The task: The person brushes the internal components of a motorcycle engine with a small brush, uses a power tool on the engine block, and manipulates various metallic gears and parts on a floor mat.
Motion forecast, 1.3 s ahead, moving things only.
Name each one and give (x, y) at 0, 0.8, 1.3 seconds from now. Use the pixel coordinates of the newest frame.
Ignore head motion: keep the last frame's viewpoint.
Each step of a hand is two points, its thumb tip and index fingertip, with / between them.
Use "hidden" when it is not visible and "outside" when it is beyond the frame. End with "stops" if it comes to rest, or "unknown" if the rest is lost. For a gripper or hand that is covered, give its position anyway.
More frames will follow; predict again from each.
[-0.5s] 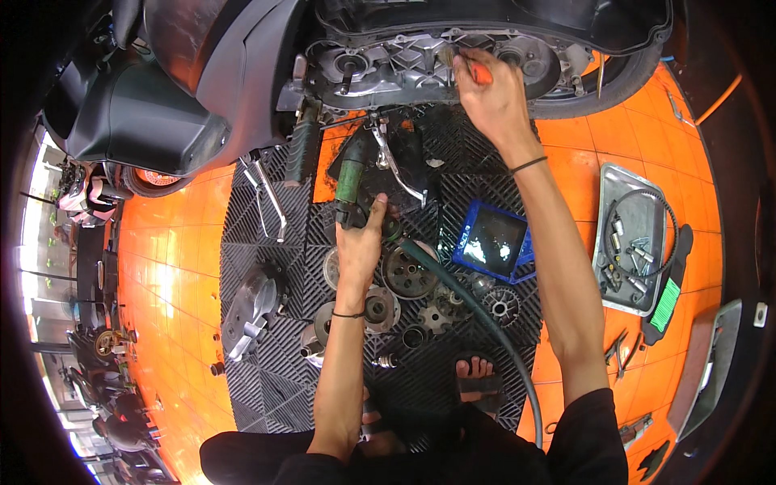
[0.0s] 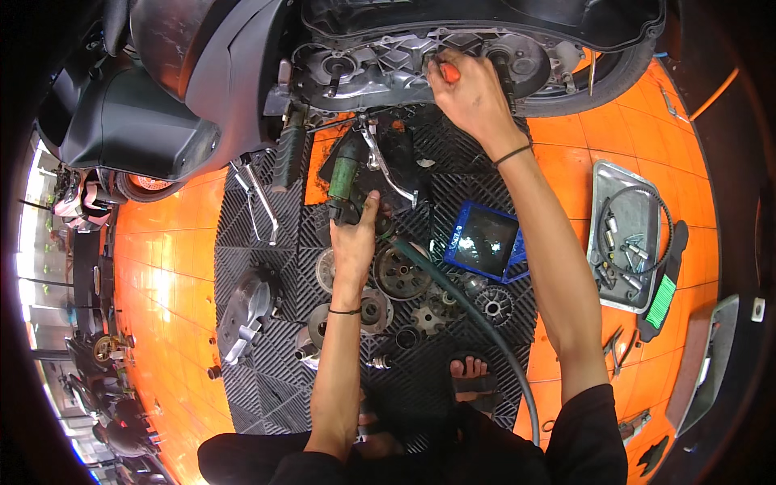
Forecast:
small orange-handled brush: (445, 70) (490, 53) (502, 47)
green and black air tool with hose: (343, 179) (362, 175) (353, 183)
left hand: (378, 193)/(378, 193) (397, 189)/(397, 192) (386, 195)/(380, 197)
right hand: (437, 63)/(450, 70) (483, 52)/(482, 46) (500, 38)/(483, 50)

